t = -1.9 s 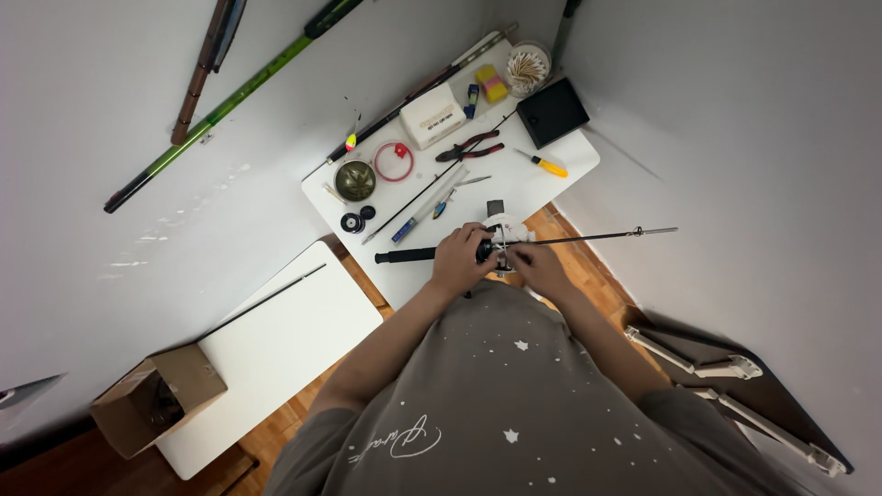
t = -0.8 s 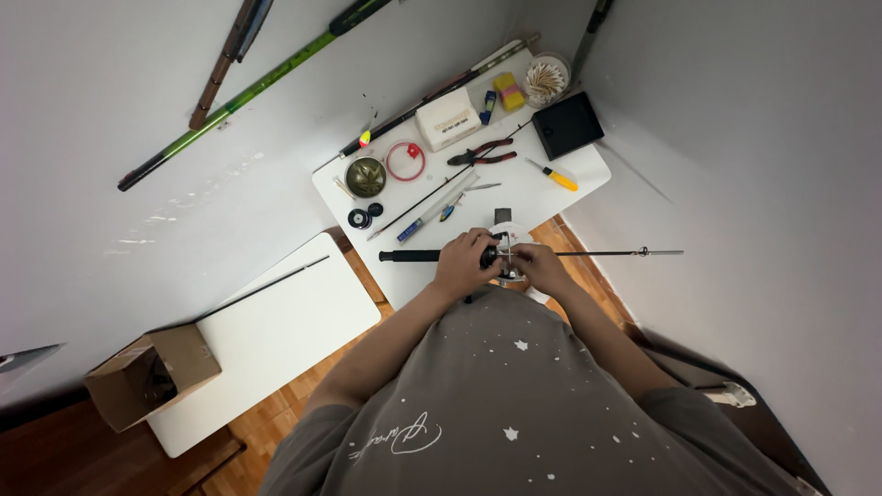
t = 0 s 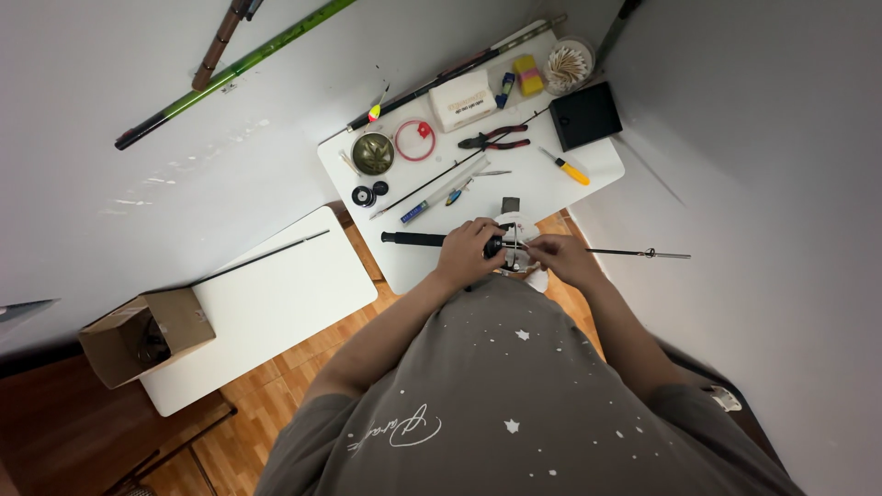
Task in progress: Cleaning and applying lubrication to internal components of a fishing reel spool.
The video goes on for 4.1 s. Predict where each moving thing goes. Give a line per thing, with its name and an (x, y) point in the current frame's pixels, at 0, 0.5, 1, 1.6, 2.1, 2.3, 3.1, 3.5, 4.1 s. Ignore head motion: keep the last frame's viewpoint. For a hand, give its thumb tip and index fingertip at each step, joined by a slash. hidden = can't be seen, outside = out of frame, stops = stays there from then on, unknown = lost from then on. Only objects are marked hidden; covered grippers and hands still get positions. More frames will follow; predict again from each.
right hand: (530, 252)/(527, 251) (530, 256)/(529, 255) (528, 258)/(526, 257) (527, 261)/(526, 261) (530, 255)/(533, 253) (524, 259)/(526, 258) (528, 239)/(526, 233) (535, 234)/(534, 232) (528, 261)/(524, 256)

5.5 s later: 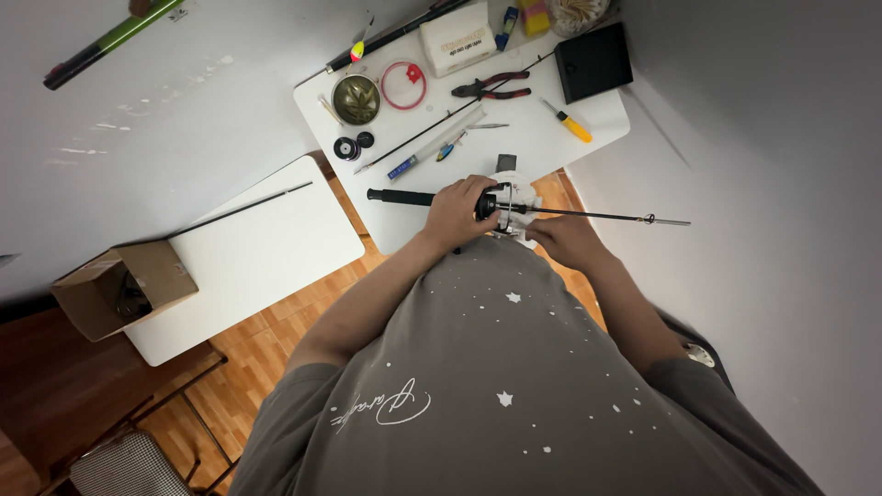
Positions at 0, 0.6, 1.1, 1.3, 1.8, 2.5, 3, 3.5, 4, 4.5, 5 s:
cotton swab: (521, 226) (522, 224) (529, 216) (541, 216) (529, 208) (639, 215) (645, 223) (650, 221) stops
right hand: (532, 237)/(531, 236) (532, 232)/(531, 232) (540, 221)/(539, 222) (552, 221)/(550, 224) (534, 216)/(535, 219) (638, 221)/(630, 224) (651, 231)/(645, 230) (658, 226)/(650, 227) (651, 222)/(647, 220) (656, 216)/(651, 219) (659, 224)/(653, 225)

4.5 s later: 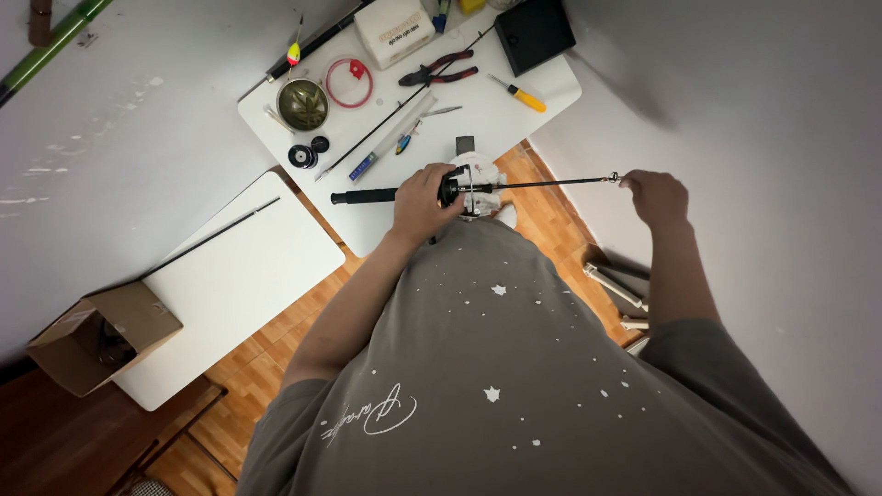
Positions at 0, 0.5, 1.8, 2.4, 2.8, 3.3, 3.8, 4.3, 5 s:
cotton swab: (622, 178) (627, 179) (658, 181) (661, 180) (663, 177) (662, 178) (665, 181) (662, 177) (678, 177)
right hand: (628, 179)/(624, 182) (631, 186)/(626, 188) (668, 193)/(656, 186) (672, 187)/(659, 185) (670, 180)/(655, 174) (655, 177)/(669, 165) (664, 179)/(673, 171) (667, 176)/(674, 170) (714, 182)/(716, 181)

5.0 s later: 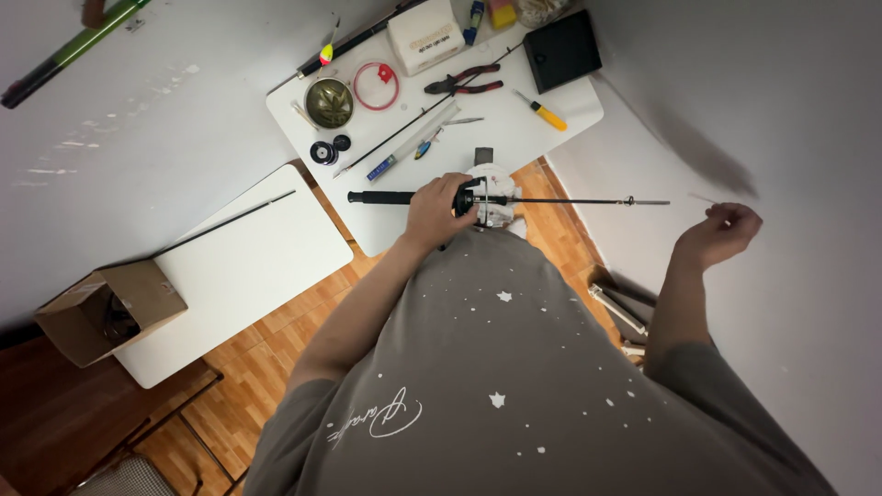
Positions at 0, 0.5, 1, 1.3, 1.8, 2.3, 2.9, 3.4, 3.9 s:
black and purple reel spool: (322, 153) (322, 153) (322, 153) (322, 153) (322, 153) (322, 153) (311, 154) (334, 139) (431, 175)
cotton swab: (703, 200) (542, 133) (509, 103) (501, 94) (470, 101) stops
left hand: (475, 207)/(467, 179) (475, 208)/(465, 174) (444, 196)/(434, 172) (422, 193)/(415, 179) (384, 198)/(378, 184) (337, 169)/(313, 140) (325, 163)/(310, 148) (355, 150)/(335, 125) (442, 187)/(443, 142)
right hand: (730, 211)/(732, 210) (556, 130)/(563, 124) (533, 118)/(537, 111) (527, 116)/(533, 108) (618, 163)/(625, 161) (646, 218)/(650, 222) (641, 197)/(645, 199) (617, 176)/(618, 177) (477, 192)/(480, 156)

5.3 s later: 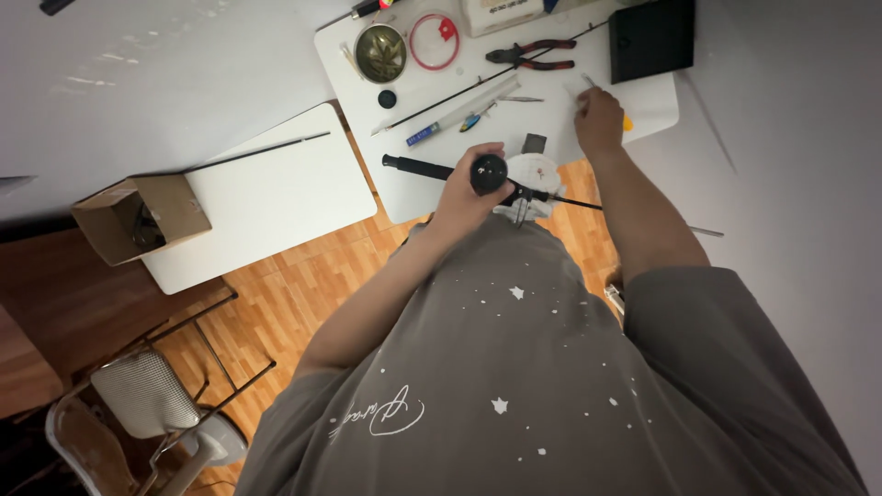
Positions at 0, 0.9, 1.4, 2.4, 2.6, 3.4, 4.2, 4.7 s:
black and purple reel spool: (488, 174) (530, 221) (534, 219) (552, 220) (554, 221) (552, 221) (546, 229) (548, 221)
cotton swab: (572, 94) (561, 196) (559, 193) (562, 201) (565, 201) (566, 209) stops
left hand: (511, 190)/(500, 148) (546, 199)/(550, 158) (552, 199)/(556, 159) (543, 196)/(557, 157) (544, 196)/(559, 159) (542, 196)/(562, 159) (559, 201)/(549, 164) (545, 203)/(557, 160)
right hand: (582, 108)/(581, 98) (579, 198)/(578, 187) (580, 196)/(572, 188) (578, 199)/(574, 197) (580, 203)/(578, 197) (575, 211)/(574, 202) (578, 206)/(576, 207) (577, 207)/(577, 210)

